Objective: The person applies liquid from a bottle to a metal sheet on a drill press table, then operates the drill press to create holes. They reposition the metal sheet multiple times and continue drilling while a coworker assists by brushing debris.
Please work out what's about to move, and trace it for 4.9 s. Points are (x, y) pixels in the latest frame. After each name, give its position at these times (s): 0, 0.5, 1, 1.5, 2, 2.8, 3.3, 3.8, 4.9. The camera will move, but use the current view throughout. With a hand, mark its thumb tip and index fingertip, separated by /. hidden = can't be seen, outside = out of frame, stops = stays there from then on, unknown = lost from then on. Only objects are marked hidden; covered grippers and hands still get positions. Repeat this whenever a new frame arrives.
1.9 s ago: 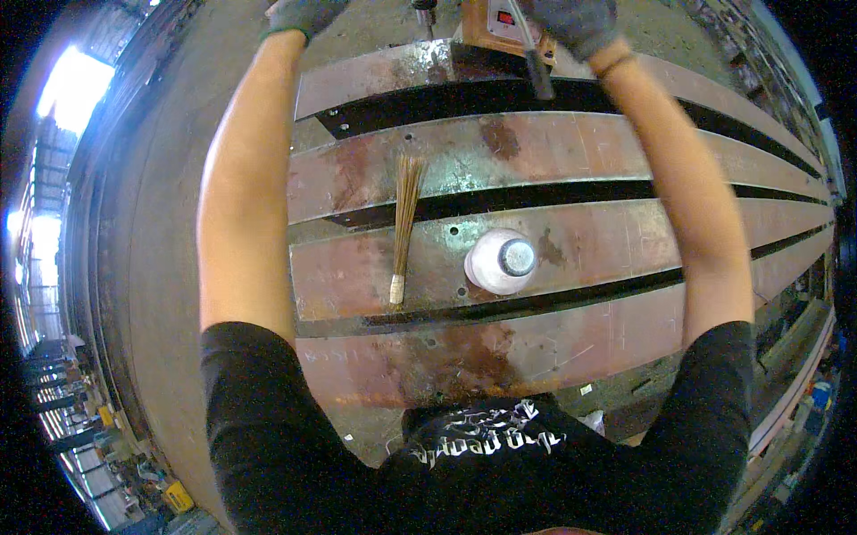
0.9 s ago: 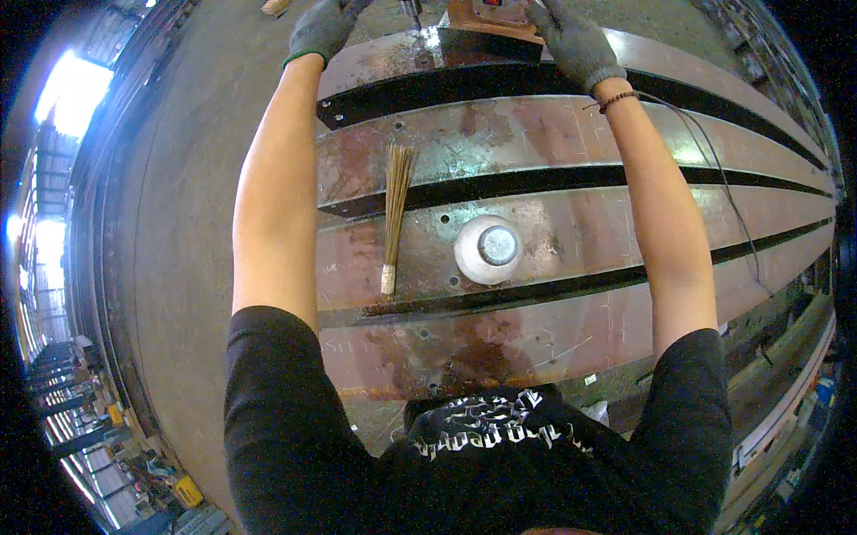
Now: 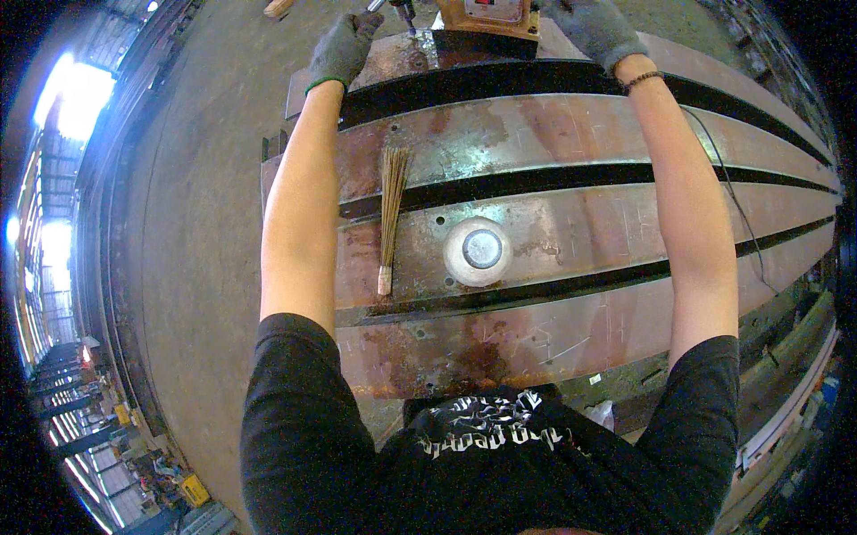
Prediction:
yellow magnetic drill press: (482, 15) (482, 16) (469, 18) outside outside (485, 1) (488, 2) outside outside
straw hand brush: (391, 219) (391, 219) (391, 219) (391, 219) (391, 219) (391, 219) (391, 219) (391, 219) (401, 52)
left hand: (378, 19)/(365, 20) (378, 17)/(364, 18) (377, 35)/(357, 35) (495, 29)/(502, 15) outside outside outside (391, 216)/(372, 210) (391, 62)/(380, 60)
right hand: outside outside outside outside outside outside outside (423, 43)/(441, 32) (447, 50)/(464, 46)

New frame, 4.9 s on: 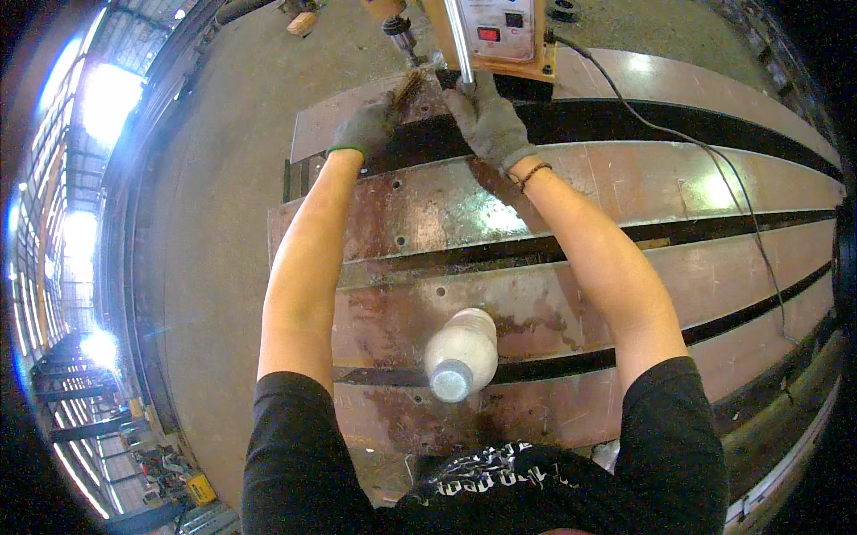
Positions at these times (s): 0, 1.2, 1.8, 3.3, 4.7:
yellow magnetic drill press: (487, 21) (487, 21) (487, 21) (473, 1) (471, 4)
straw hand brush: (400, 96) (382, 218) stops
white plastic bottle with blue cap: (462, 352) (462, 352) (462, 352) (452, 331) (415, 289)
left hand: (393, 105)/(383, 101) (430, 88)/(426, 71) (340, 112)/(325, 96) outside outside
right hand: (447, 96)/(467, 89) (421, 92)/(448, 77) (453, 103)/(478, 87) (449, 349)/(474, 288) (422, 284)/(438, 268)

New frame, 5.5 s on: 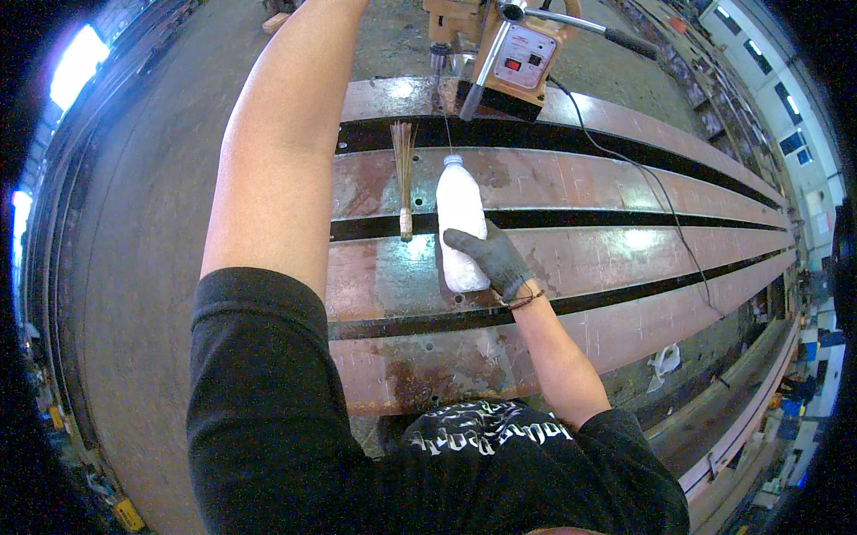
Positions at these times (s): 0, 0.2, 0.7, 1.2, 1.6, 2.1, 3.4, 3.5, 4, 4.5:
yellow magnetic drill press: (509, 40) (510, 41) (511, 41) (511, 41) (516, 56) (512, 39) (503, 27) stops
white plastic bottle with blue cap: (461, 226) (462, 227) (483, 237) (493, 249) (493, 249) (493, 249) (493, 249) (493, 249) (484, 248) (459, 235)
right hand: (449, 236)/(452, 229) (450, 236)/(454, 230) (456, 272)/(480, 222) (474, 286)/(481, 241) (689, 162)/(697, 111) (688, 146)/(682, 90) (707, 175)/(710, 109) (710, 181)/(717, 115) (461, 284)/(475, 230) (454, 229)/(447, 231)

